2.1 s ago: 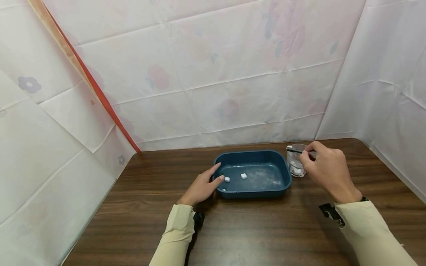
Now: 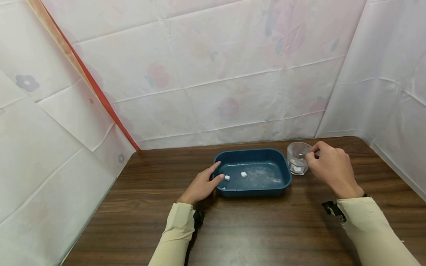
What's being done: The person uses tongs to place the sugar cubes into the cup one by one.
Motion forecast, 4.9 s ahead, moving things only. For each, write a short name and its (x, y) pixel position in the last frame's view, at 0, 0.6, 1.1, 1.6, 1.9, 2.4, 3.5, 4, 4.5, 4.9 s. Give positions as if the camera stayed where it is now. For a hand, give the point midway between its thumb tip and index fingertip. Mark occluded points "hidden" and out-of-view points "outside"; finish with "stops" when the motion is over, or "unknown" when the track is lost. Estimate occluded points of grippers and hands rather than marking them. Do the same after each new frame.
metal tongs: (306, 154) (305, 156) (305, 156) (304, 154) (304, 153) (302, 152) (294, 152) (293, 151) (285, 155) (279, 158)
right hand: (308, 154) (307, 156) (308, 155) (308, 154) (308, 152) (305, 151) (297, 153) (296, 153) (288, 155) (280, 160)

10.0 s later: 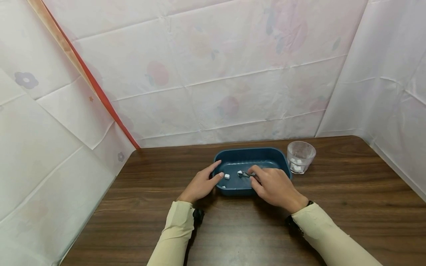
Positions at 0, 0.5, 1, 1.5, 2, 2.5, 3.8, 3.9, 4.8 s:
metal tongs: (248, 175) (247, 176) (247, 176) (248, 174) (249, 175) (252, 173) (261, 165) (263, 164) (271, 159)
white sugar cube: (240, 173) (239, 172) (238, 172) (239, 169) (241, 169) (244, 169) (253, 161) (255, 160) (262, 156)
right hand: (244, 177) (244, 180) (243, 180) (244, 178) (246, 179) (250, 177) (261, 167) (262, 166) (271, 159)

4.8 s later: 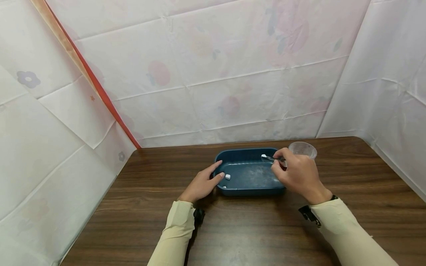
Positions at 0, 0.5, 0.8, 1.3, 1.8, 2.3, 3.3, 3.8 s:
metal tongs: (272, 160) (279, 154) (282, 154) (286, 152) (292, 152) (295, 154) (303, 152) (303, 153)
white sugar cube: (264, 156) (270, 151) (273, 150) (278, 149) (283, 149) (286, 150) (295, 149) hidden
right hand: (272, 160) (280, 154) (283, 153) (288, 151) (293, 152) (297, 153) (307, 149) (306, 150)

